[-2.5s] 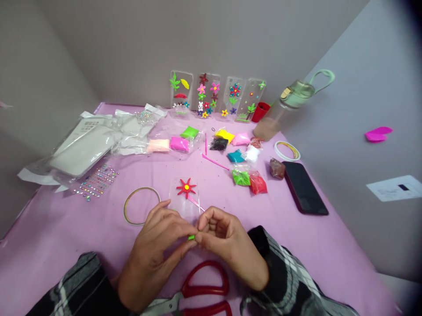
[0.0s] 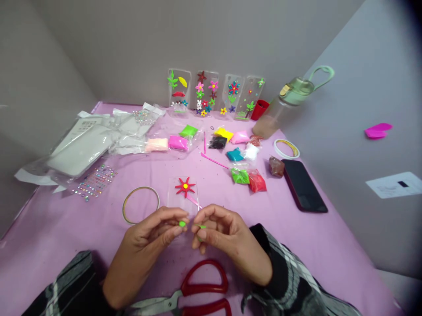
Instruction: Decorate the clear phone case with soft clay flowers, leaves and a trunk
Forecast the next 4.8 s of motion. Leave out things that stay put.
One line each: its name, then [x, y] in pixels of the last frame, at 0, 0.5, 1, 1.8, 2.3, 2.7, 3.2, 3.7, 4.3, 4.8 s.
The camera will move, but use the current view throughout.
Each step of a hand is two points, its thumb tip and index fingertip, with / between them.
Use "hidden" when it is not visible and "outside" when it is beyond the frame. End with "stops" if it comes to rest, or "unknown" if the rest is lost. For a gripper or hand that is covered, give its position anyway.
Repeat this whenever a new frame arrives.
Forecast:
green clay lump: [203, 228] [205, 237] [207, 238] [204, 233] [213, 235] [211, 233] [211, 230] stops
small green clay leaf: [182, 224] [190, 233] [192, 236] [188, 235] [177, 228] hidden hidden hidden [169, 215] [171, 215]
left hand: [181, 226]/[184, 219] [189, 234]/[189, 234] [193, 238]/[191, 237] [190, 236]/[189, 237] [183, 228]/[183, 231] [174, 221]/[181, 227] [174, 220]/[171, 235] [173, 222]/[166, 234] [169, 215]/[171, 211] [167, 214]/[169, 218]
right hand: [197, 232]/[196, 225] [192, 241]/[187, 235] [197, 240]/[197, 246] [189, 243]/[193, 236] [212, 226]/[209, 236] [208, 221]/[208, 231] [208, 218]/[207, 228] stops

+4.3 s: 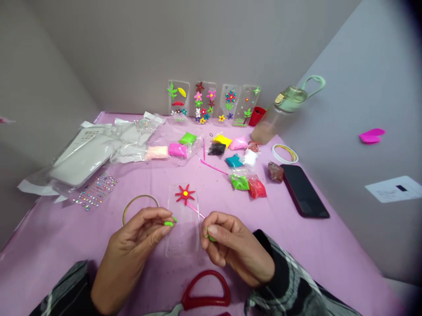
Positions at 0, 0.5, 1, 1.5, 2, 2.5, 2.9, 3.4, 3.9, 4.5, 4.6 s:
green clay lump: [211, 238] [212, 238] [211, 238] [210, 239] [210, 238] [210, 239] [209, 238] [209, 238] [206, 235] [196, 241] [195, 243]
left hand: [169, 224]/[170, 220] [167, 223]/[169, 227] [166, 222]/[164, 240] [168, 224]/[168, 224] [170, 227]/[174, 222] [170, 228]/[175, 226] [171, 229]/[176, 229] [173, 229]/[175, 229] [171, 229]/[174, 231] [185, 245]/[192, 232] [188, 250]/[197, 236]
right hand: [208, 226]/[207, 236] [208, 225]/[207, 235] [208, 226]/[207, 236] [207, 226]/[206, 236] [207, 227]/[206, 235] [205, 227]/[205, 236] [205, 227]/[206, 236] [205, 227]/[206, 236] [202, 225]/[200, 234] [192, 246]/[191, 243] [190, 247]/[191, 245]

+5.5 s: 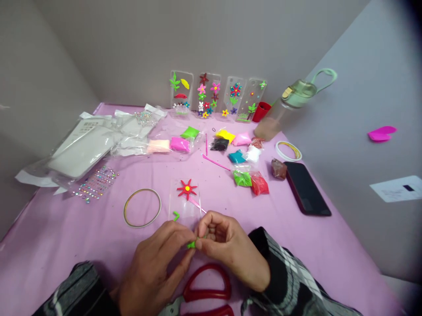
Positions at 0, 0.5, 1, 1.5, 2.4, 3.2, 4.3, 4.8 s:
green clay lump: [192, 245] [200, 243] [204, 227] [208, 231] [215, 238] [216, 239] hidden hidden
small green clay leaf: hidden hidden [173, 232] [175, 228] [186, 239] [190, 239] [186, 223] [183, 228]
left hand: [188, 244]/[199, 244] [186, 248]/[195, 253] [177, 231]/[180, 236] [179, 229]/[181, 226] [184, 239]/[185, 239] [186, 243]/[192, 239] [172, 224]/[178, 215] [178, 229]/[186, 226]
right hand: [189, 249]/[202, 239] [189, 252]/[197, 246] [205, 218]/[202, 224] [200, 229]/[199, 240] [190, 251]/[195, 244] [191, 241]/[192, 246] [189, 228]/[189, 232] [187, 231]/[185, 231]

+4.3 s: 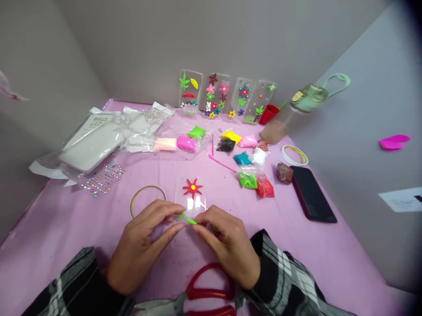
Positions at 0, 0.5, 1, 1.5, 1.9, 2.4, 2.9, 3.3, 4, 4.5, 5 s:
left hand: [179, 221]/[185, 213] [185, 227]/[193, 224] [172, 212]/[178, 214] [173, 213]/[179, 215] [173, 215]/[179, 217] [174, 215]/[180, 216] [178, 220]/[183, 216] [178, 221]/[184, 214] [182, 221]/[188, 213] [184, 217]/[192, 212] [179, 211]/[189, 209]
right hand: [195, 226]/[194, 230] [193, 229]/[191, 229] [192, 222]/[193, 226] [190, 220]/[192, 225] [190, 221]/[192, 224] [189, 221]/[192, 225] [189, 220]/[192, 225] [190, 221]/[192, 223] [193, 218]/[192, 221] [192, 220]/[192, 222] [195, 217]/[193, 220]

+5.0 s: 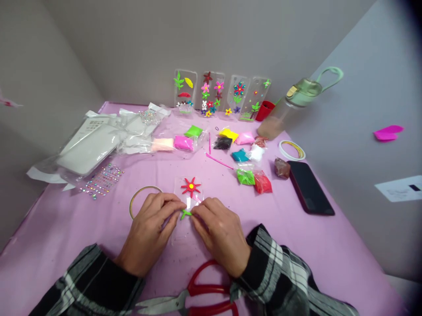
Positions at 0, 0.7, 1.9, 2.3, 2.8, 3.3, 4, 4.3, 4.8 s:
green clay lump: hidden hidden hidden hidden [217, 208] [196, 230] [194, 223] [192, 225] [187, 226]
left hand: [177, 210]/[188, 208] [181, 211]/[187, 210] [181, 212]/[189, 208] [183, 213]/[188, 209] [181, 214]/[188, 207] [195, 231]/[202, 223] [188, 228]/[196, 220] [187, 230]/[196, 225] [186, 229]/[197, 226]
right hand: [194, 216]/[193, 219] [196, 216]/[194, 216] [196, 216]/[195, 216] [194, 213]/[195, 217] [202, 208]/[198, 201] [196, 226]/[188, 203] [193, 229]/[195, 222] [194, 232]/[193, 226] [194, 225]/[195, 226]

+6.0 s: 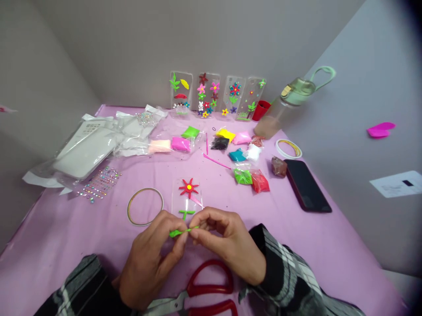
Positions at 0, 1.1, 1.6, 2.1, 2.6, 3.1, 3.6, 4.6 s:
green clay lump: [175, 233] [174, 233] [173, 229] [165, 230] [164, 228] hidden hidden [173, 233]
small green clay piece: [193, 228] [194, 225] [197, 221] [203, 213] [203, 213] [208, 207] [203, 219] [192, 230]
left hand: [182, 230]/[188, 237] [187, 230]/[193, 239] [184, 228]/[193, 227] [176, 223]/[177, 221] [176, 223]/[180, 222] [196, 245]/[196, 259] [182, 229]/[195, 228] [184, 228]/[186, 246]
right hand: [189, 232]/[190, 235] [197, 218]/[188, 220] [196, 222]/[191, 220] [200, 215]/[199, 214] [202, 212]/[201, 211] [208, 202]/[207, 210] [200, 211]/[202, 225] [187, 237]/[190, 230]

